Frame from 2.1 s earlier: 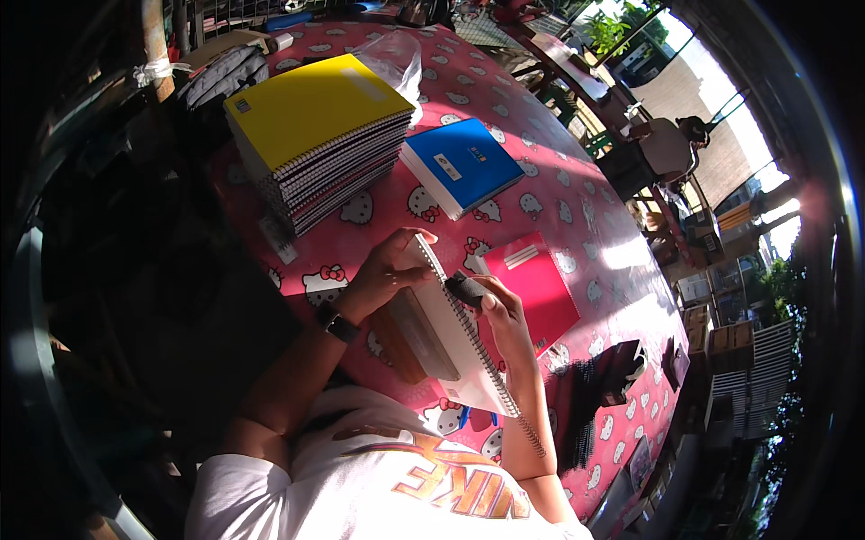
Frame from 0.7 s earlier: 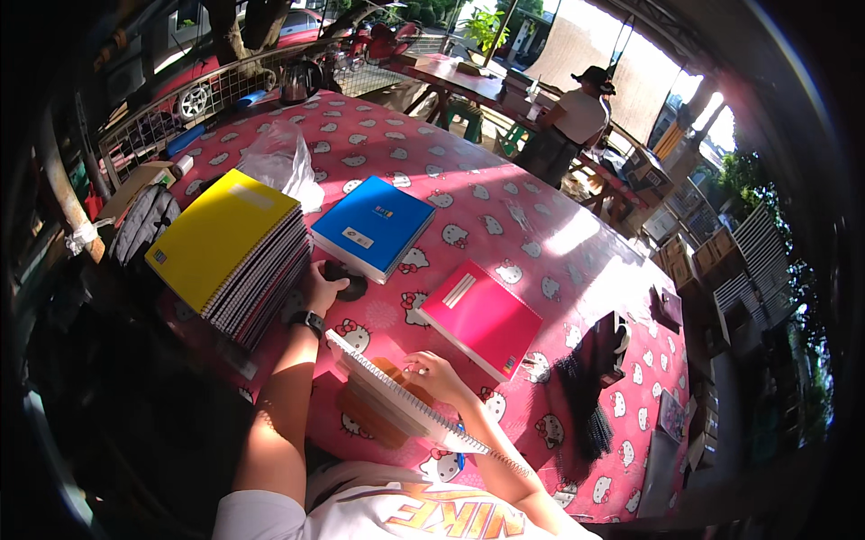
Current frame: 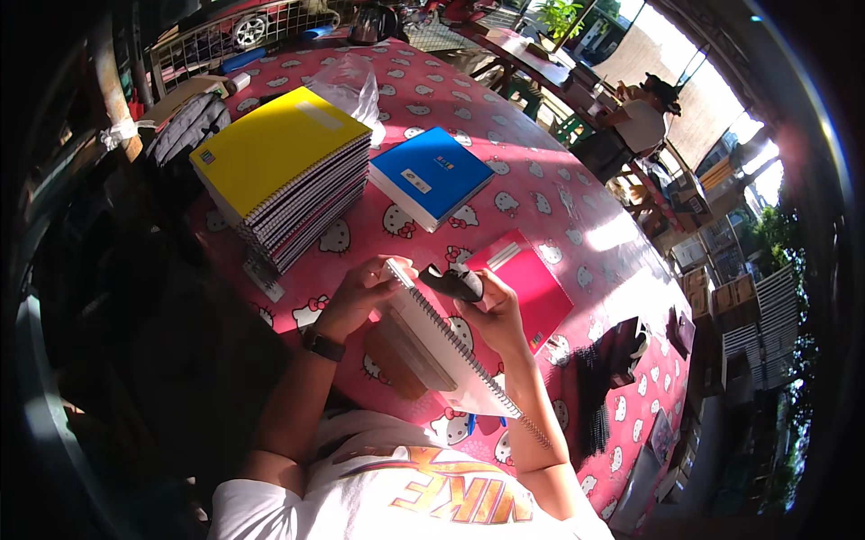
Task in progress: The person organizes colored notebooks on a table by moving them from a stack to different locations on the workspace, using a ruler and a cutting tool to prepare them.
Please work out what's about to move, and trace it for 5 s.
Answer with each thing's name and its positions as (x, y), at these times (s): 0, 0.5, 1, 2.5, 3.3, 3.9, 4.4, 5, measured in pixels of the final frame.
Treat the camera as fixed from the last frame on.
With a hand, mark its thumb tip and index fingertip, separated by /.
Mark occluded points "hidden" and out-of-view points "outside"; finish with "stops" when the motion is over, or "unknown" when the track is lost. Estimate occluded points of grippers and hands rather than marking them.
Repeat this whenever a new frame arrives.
white spiral notebook: (443, 346) (445, 347) (446, 345) (456, 312) (458, 308) (445, 305) (276, 113) (285, 144)
black and grey rubber pad: (453, 282) (441, 289) (432, 277) (418, 284) stops
blue-handled cutting pliers: (482, 421) (482, 421) (482, 421) (465, 385) (418, 366) (501, 366) (501, 381) (502, 389)
wooden slotted stand: (406, 359) (406, 359) (406, 359) (424, 339) stops
left hand: (389, 280)/(402, 255) (398, 279)/(400, 252) (392, 272)/(402, 254) (407, 332)/(395, 318) (400, 332)/(398, 317) (384, 316)/(379, 305) (192, 133)/(187, 138) (234, 142)/(202, 114)
right hand: (457, 301)/(458, 280) (453, 302)/(445, 284) (442, 297)/(435, 274) (461, 408)/(467, 374) (426, 396)/(431, 353) (489, 384)/(504, 359) (484, 388)/(503, 366) (500, 318)/(513, 301)

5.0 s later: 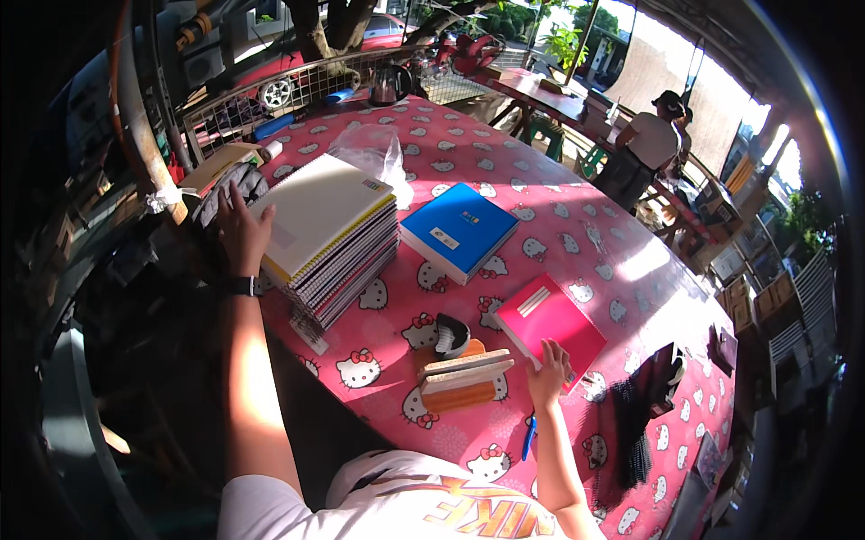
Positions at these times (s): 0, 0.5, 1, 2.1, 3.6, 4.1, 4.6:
pink notebook: (551, 328) (551, 326) (445, 359) (460, 367) (477, 383) (450, 370) (449, 368)
black spiral coil: hidden hidden hidden hidden (606, 425) (564, 444) (550, 446)
left hand: (274, 210)/(242, 186) (337, 264)/(334, 250) (390, 348)/(395, 344) (387, 340)/(381, 318) (447, 355)/(441, 296) (519, 435)/(528, 410) (510, 427)/(524, 419)
right hand: (535, 362)/(546, 344) (536, 351)/(538, 342) (478, 413)/(478, 390) (496, 406)/(496, 397) (586, 428)/(590, 420) (550, 437)/(545, 417) (546, 446)/(545, 431)

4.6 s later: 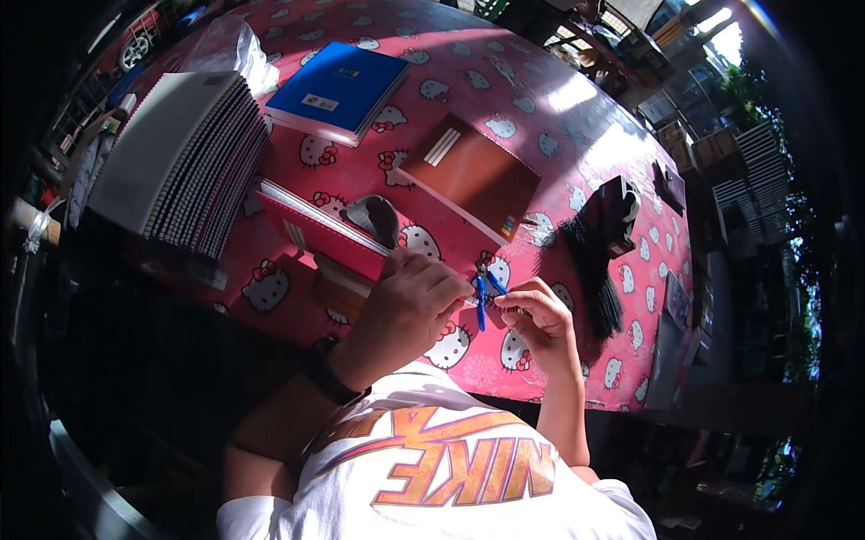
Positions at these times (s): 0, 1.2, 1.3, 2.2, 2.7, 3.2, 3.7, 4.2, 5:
black and grey rubber pad: (374, 217) (374, 217) (374, 217) (416, 240) (431, 245) (499, 316) (490, 302) (476, 287) (435, 278)
black spiral coil: (511, 317) hidden hidden (487, 350) (500, 349) (494, 342) (489, 331) (485, 326) (463, 322)
left hand: (453, 305)/(468, 292) (468, 337)/(469, 319) (466, 338)/(469, 320) (457, 327)/(455, 314) (455, 322)/(454, 307) (442, 313)/(421, 290) (440, 312)/(419, 288) (424, 305)/(400, 274) (404, 291)/(371, 230)
right hand: (505, 317)/(499, 300) (388, 234)/(375, 199) (364, 235)/(354, 201) (411, 263)/(433, 229) (430, 252)/(437, 239) (557, 314)/(484, 299) (531, 297)/(467, 284) (529, 287)/(463, 274) (481, 291)/(431, 271)

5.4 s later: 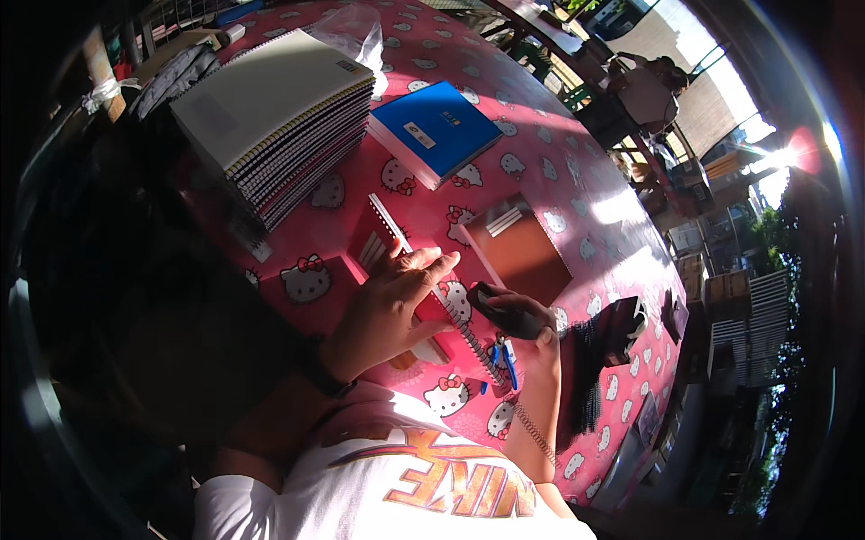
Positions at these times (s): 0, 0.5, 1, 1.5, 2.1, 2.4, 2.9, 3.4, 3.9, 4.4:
pink notebook: (426, 297) (425, 289) (433, 310) (436, 315) (438, 323) (435, 323) (438, 325) (463, 291) stops
black and grey rubber pad: (508, 312) (495, 285) (471, 297) (467, 274) (444, 268) (435, 249) (447, 243) (469, 262) stops
blue-handled cutting pliers: (501, 360) (501, 360) (501, 360) (501, 360) (501, 360) (501, 360) (498, 357) (496, 356) (516, 352) (431, 336)
wooden slotted stand: (412, 340) (412, 340) (412, 340) (412, 340) (412, 340) (412, 340) (412, 340) (426, 317) stops
black spiral coil: (497, 378) (503, 353) (496, 363) (490, 353) (478, 350) (468, 338) (465, 319) (469, 279) (477, 274) (476, 275)
left hand: (450, 323)/(456, 254) (422, 271)/(378, 175) (404, 266)/(386, 202) (398, 257)/(391, 205) (395, 248)/(395, 211) (393, 249)/(393, 213) (397, 270)/(391, 223) (413, 311)/(390, 295) (411, 287)/(402, 275) (409, 295)/(402, 284)
right hand: (534, 334)/(497, 301) (503, 299)/(472, 273) (473, 304)/(466, 286) (487, 276)/(462, 263) (473, 265)/(446, 251) (451, 252)/(436, 243) (461, 256)/(453, 235) (471, 378)/(510, 357) (528, 378)/(507, 345) (433, 373)/(453, 323)

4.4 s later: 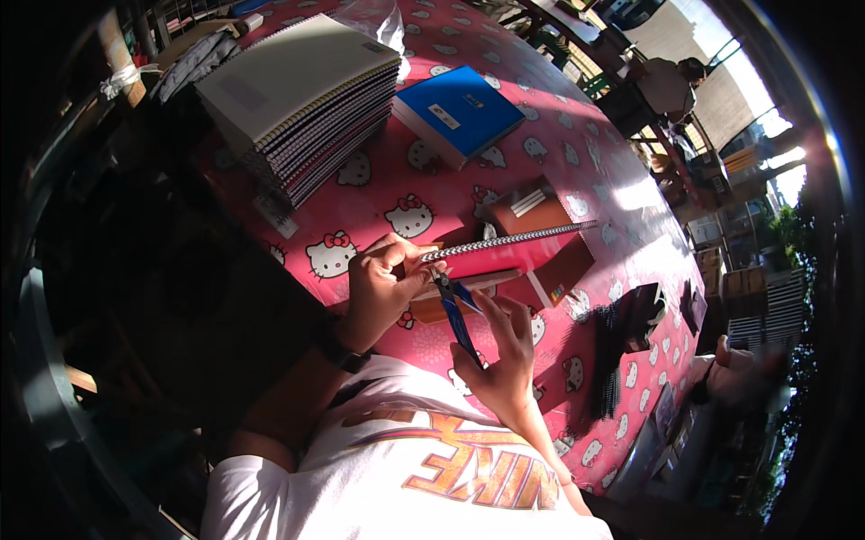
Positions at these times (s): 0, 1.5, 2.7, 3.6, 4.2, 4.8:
pink notebook: (497, 252) (215, 1) (292, 78) stops
brown notebook: (541, 227) (541, 227) (541, 227) (590, 219) (499, 297) (396, 248)
blue-handled cutting pliers: (457, 308) (532, 337) (536, 340) stops
black spiral coil: (506, 240) outside (322, 110) (320, 96) stops
right hand: (459, 345)/(480, 294) (514, 351)/(544, 335) (533, 341)/(549, 338) (612, 297)/(622, 300) (475, 380)/(480, 370) (452, 345)/(458, 320)

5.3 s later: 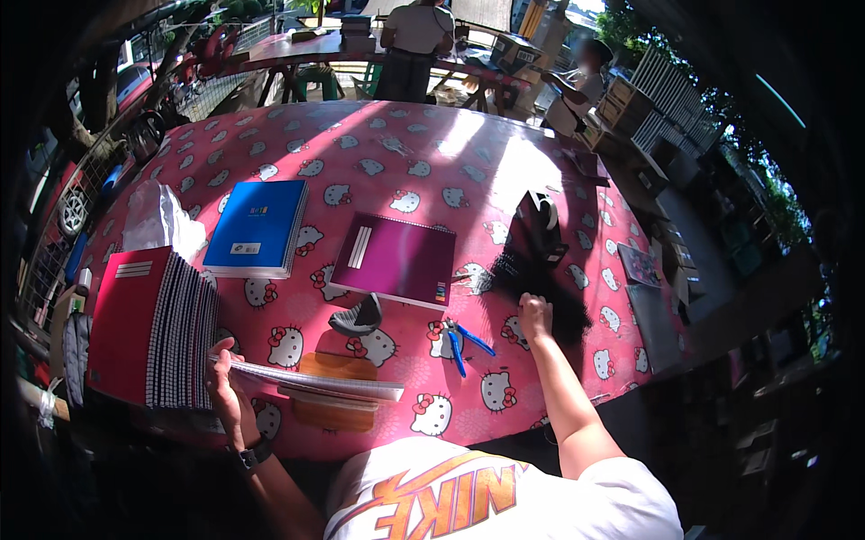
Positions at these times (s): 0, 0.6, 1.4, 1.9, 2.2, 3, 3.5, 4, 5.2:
brown notebook: (314, 383) (314, 380) (299, 376) (303, 370) (296, 375) (288, 375) (288, 378) (287, 381) (284, 388)
black and grey rubber pad: (357, 317) (357, 317) (357, 317) (357, 317) (357, 317) (356, 316) (352, 334) (410, 372) (396, 382)
black spiral coil: hidden (525, 301) (446, 396) (451, 392) (445, 396) (439, 403) (448, 414) (443, 411) (424, 408)
left hand: (220, 354)/(226, 341) (215, 355)/(221, 335) (409, 399)/(382, 372) (407, 401)/(396, 371) (391, 395)/(390, 391) (402, 407)/(398, 397) (395, 406)/(390, 399) (398, 410)/(391, 399) (367, 413)/(348, 403)
right hand: (517, 315)/(521, 300) (508, 313)/(515, 304) (435, 390)/(422, 375) (430, 398)/(427, 385) (433, 404)/(421, 390) (353, 320)/(376, 293) (353, 352)/(361, 316) (440, 360)/(396, 362) (397, 395)/(385, 374)

